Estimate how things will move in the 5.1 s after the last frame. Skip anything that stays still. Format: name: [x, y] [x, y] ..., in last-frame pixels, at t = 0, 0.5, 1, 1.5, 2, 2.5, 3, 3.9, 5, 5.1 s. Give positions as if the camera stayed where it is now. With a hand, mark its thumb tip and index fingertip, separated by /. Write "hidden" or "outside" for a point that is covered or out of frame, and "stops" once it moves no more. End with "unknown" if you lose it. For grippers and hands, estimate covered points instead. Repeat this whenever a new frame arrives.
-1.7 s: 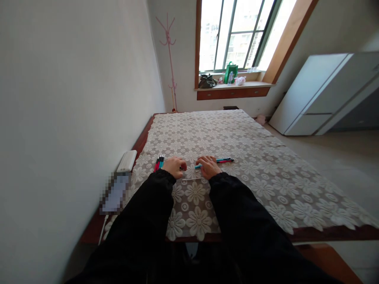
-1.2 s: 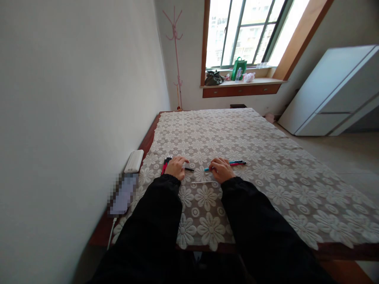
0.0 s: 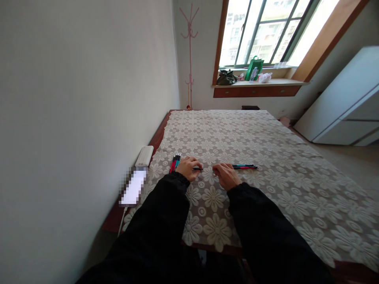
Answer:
black pen grip tip: [198, 168] [199, 171] hidden hidden hidden hidden [199, 169] [203, 170] [206, 169] [206, 168]
left hand: [199, 172]/[202, 169] [200, 179]/[200, 178] [201, 172]/[202, 172] [203, 172]/[205, 172] [204, 173]/[206, 172] [207, 174]/[209, 170] [197, 172]/[203, 165] [204, 173]/[206, 171] [206, 172]/[210, 169] [205, 170]/[209, 168]
right hand: [216, 170]/[212, 171] [216, 171]/[212, 171] [214, 171]/[210, 171] [213, 173]/[207, 171] [213, 173]/[207, 171] [211, 174]/[208, 174] [214, 171]/[212, 171] [213, 172]/[212, 172] [216, 169]/[214, 162] [218, 165]/[218, 163]

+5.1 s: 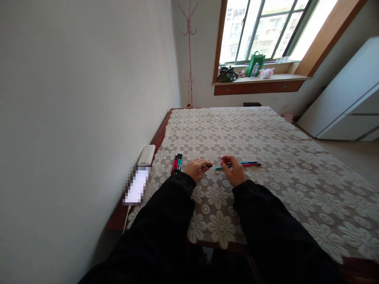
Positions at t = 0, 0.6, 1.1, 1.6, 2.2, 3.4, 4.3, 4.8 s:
left hand: [208, 168]/[212, 166] [209, 171]/[213, 168] [209, 171]/[212, 170] [209, 172]/[213, 170] [209, 170]/[211, 169] [206, 170]/[208, 169] [212, 174]/[214, 169] [215, 174]/[213, 171]
right hand: [221, 163]/[221, 160] [216, 166]/[216, 166] [215, 168]/[214, 168] [214, 169]/[214, 170] [216, 166]/[214, 167] [217, 169]/[216, 169] stops

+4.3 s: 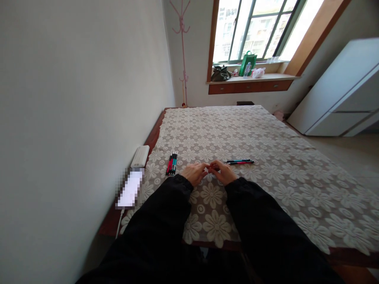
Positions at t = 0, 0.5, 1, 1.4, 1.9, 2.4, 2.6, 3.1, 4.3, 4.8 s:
teal pen barrel: hidden hidden [216, 166] [216, 166] [214, 167] [212, 168] stops
left hand: [207, 173]/[209, 168] [210, 173]/[208, 170] [206, 170]/[206, 168] [204, 169]/[204, 169] [204, 169]/[205, 168] [206, 170]/[206, 170] [204, 171]/[208, 166] [201, 179]/[210, 160] [127, 200]/[123, 190] [125, 203]/[124, 191]

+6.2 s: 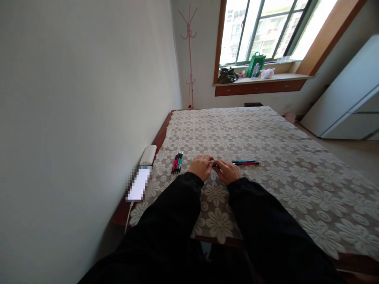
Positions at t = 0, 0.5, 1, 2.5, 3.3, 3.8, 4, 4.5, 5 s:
left hand: [211, 164]/[214, 161] [211, 165]/[212, 166] [212, 167]/[213, 167] [211, 167]/[211, 165] stops

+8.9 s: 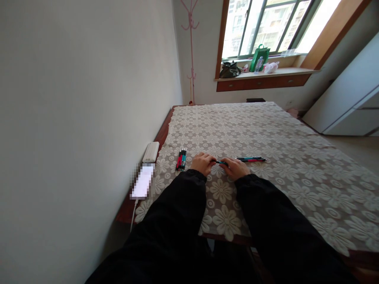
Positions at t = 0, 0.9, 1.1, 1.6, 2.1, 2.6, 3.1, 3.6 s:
teal pen barrel: [223, 163] [225, 157] [226, 157] [225, 157] [226, 158] [237, 157] [244, 158] [244, 158]
black pen grip tip: [215, 162] [215, 160] [215, 160] [215, 161] [215, 160] [228, 158] [236, 159] [236, 159]
right hand: [220, 164]/[220, 163] [234, 151]/[232, 147] [232, 153]/[230, 147] [230, 154]/[229, 146] [228, 155]/[229, 157] [237, 158]/[233, 157] [245, 159]/[242, 155] [242, 158]/[239, 152]

